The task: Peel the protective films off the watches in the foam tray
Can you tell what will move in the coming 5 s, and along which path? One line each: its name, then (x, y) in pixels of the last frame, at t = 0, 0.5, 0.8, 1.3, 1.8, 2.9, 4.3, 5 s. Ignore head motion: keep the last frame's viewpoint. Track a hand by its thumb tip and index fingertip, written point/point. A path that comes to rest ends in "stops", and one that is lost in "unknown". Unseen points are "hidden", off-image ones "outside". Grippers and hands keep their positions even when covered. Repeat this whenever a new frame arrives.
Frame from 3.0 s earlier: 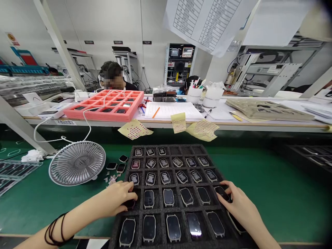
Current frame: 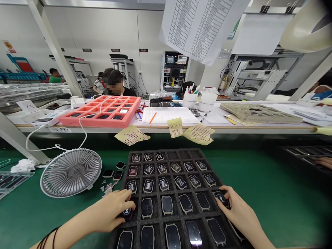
left hand: (121, 220)/(131, 213) (137, 211)/(146, 208) (144, 208)/(151, 207) (141, 215)/(153, 207) (143, 218)/(153, 207) (144, 219)/(151, 206) stops
right hand: (217, 196)/(220, 191) (205, 199)/(202, 188) (202, 199)/(198, 189) (205, 202)/(200, 193) (203, 202)/(201, 195) stops

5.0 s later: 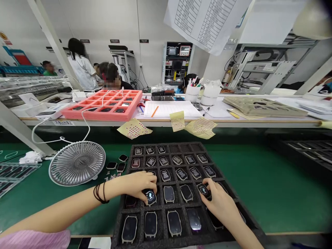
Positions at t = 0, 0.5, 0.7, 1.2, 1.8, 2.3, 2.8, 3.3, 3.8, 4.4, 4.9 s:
left hand: (147, 206)/(154, 194) (149, 206)/(155, 194) (148, 206)/(154, 194) (147, 206)/(154, 194) (141, 201)/(147, 192) (123, 207)/(136, 196) (126, 204)/(139, 195) stops
right hand: (204, 191)/(203, 186) (204, 191)/(204, 187) (204, 191)/(204, 186) (204, 191)/(202, 184) (204, 189)/(202, 182) (186, 190)/(183, 184) (188, 193)/(183, 184) (188, 193)/(186, 189) stops

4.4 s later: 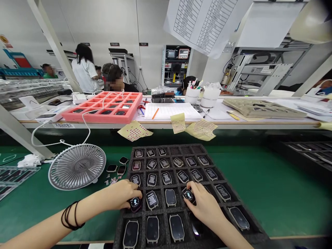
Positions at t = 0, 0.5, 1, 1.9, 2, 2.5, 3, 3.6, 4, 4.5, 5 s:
left hand: (127, 208)/(138, 199) (127, 208)/(138, 199) (127, 208)/(138, 199) (128, 208)/(138, 199) (128, 209)/(137, 204) (127, 245)/(135, 236) (129, 237)/(134, 234) (128, 244)/(134, 233) (129, 243)/(135, 232) stops
right hand: (190, 197)/(186, 192) (189, 197)/(186, 191) (190, 197)/(187, 193) (189, 195)/(184, 183) (185, 195)/(179, 182) (169, 198)/(165, 186) (171, 200)/(166, 189) (172, 201)/(167, 192) (172, 201)/(167, 193) stops

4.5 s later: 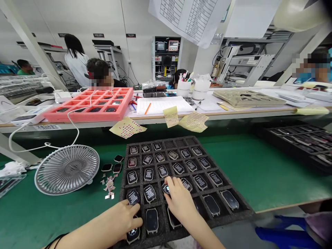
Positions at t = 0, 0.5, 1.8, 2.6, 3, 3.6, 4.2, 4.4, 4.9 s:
left hand: (127, 238)/(136, 226) (129, 238)/(136, 225) (127, 237)/(137, 225) (127, 239)/(137, 226) (137, 229)/(142, 226) (147, 228)/(159, 220) (148, 233)/(156, 218) stops
right hand: (170, 193)/(165, 186) (170, 192)/(166, 187) (170, 193)/(165, 186) (169, 192)/(165, 182) (224, 191)/(226, 183) (229, 202)/(231, 188) (227, 199)/(227, 187) (226, 199)/(228, 185) (227, 198)/(228, 183)

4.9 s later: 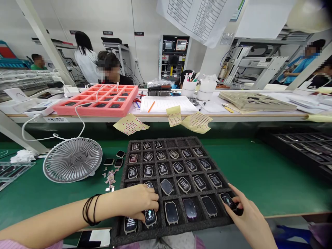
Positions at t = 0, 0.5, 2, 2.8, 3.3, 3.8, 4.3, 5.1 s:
left hand: (146, 225)/(154, 214) (145, 226)/(153, 213) (145, 227)/(152, 213) (168, 217)/(174, 210) stops
right hand: (225, 200)/(228, 186) (225, 200)/(227, 185) (225, 199)/(227, 184) (209, 206)/(207, 187) (209, 205)/(205, 183) stops

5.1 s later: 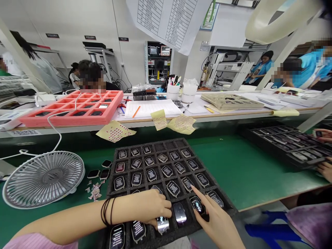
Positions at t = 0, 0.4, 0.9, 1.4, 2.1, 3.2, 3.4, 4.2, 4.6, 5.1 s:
left hand: (159, 230)/(164, 219) (158, 231)/(163, 218) (158, 232)/(162, 220) (160, 232)/(164, 220) (152, 201)/(157, 191) stops
right hand: (198, 207)/(192, 186) (198, 206)/(193, 185) (198, 206)/(191, 188) (197, 206)/(192, 186) (181, 213)/(174, 193) (185, 215)/(176, 194) (184, 214)/(177, 196) (185, 214)/(179, 203) stops

